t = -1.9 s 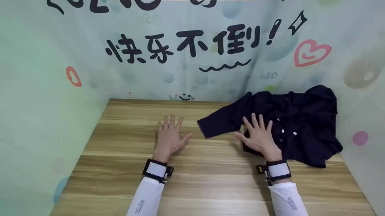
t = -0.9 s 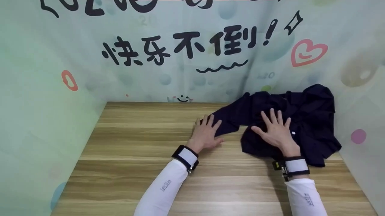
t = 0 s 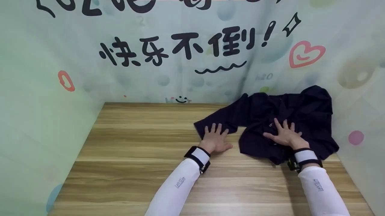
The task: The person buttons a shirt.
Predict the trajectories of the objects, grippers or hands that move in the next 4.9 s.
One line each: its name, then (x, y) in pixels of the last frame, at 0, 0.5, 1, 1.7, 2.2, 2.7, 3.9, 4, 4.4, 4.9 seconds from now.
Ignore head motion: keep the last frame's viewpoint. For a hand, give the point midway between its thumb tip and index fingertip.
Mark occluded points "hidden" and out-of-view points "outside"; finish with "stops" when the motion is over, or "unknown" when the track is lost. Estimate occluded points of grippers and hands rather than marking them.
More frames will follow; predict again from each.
dark navy button-up shirt: (284, 124) (266, 124) (245, 128) (243, 133) (237, 134) (217, 138) (217, 144) stops
left hand: (229, 133) (213, 133) (190, 134) (209, 126) unknown
right hand: (269, 122) (250, 125) (228, 131) (258, 117) (248, 127) (231, 131) (266, 122) (269, 121) (272, 119) (252, 137)

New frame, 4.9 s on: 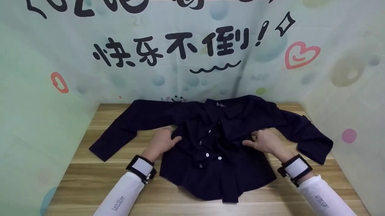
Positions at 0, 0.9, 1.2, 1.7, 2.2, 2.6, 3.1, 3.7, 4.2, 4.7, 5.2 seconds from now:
left hand: (175, 131) (165, 139) (175, 134) (180, 149) (178, 149) (178, 148) (173, 158) (192, 128) (187, 128) (172, 122) (187, 126)
right hand: (248, 135) (261, 143) (247, 126) (217, 116) (210, 120) (211, 117) (216, 100) (230, 114) (233, 127) unknown

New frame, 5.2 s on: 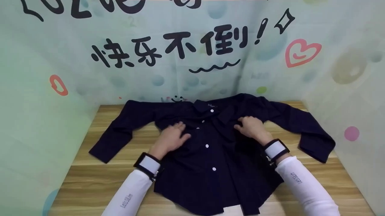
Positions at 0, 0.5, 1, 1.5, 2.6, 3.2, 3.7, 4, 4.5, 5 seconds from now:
left hand: (187, 126) (228, 147) (227, 148) (212, 150) (180, 131) (189, 129) (223, 131) (232, 133) (207, 139) (195, 132)
right hand: (234, 118) (222, 113) (226, 114) (236, 95) (251, 129) (252, 134) (256, 132) (255, 133) (262, 133) (252, 134)

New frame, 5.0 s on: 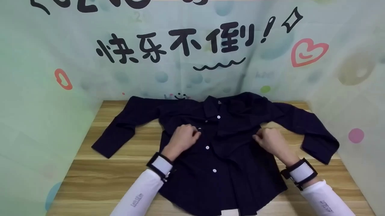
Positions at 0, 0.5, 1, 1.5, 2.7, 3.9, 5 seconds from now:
left hand: (197, 130) (185, 135) (185, 135) (185, 133) (171, 134) (173, 134) (206, 108)
right hand: (255, 134) (238, 163) (218, 167) (229, 141) (234, 119) (215, 107) (207, 111)

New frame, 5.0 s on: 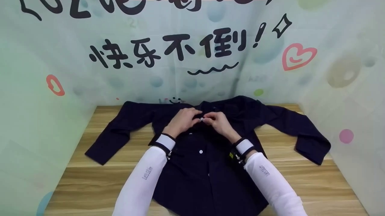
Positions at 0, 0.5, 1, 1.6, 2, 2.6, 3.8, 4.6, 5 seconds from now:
left hand: (201, 112) (200, 117) (198, 115) (196, 115) (196, 117) (195, 120) (201, 112) (203, 117) (205, 115)
right hand: (202, 114) (202, 117) (210, 119) (222, 145) (224, 143) (219, 110) (211, 119) (208, 117) (208, 116)

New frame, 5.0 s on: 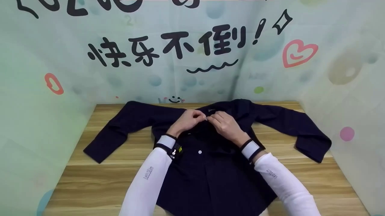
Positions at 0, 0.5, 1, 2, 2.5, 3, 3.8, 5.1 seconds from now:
left hand: (205, 114) (207, 116) (206, 117) (209, 118) (208, 117) (192, 119) (192, 123) (190, 130)
right hand: (208, 114) (208, 114) (209, 114) (209, 113) (209, 112) (220, 121) (216, 116) (217, 129)

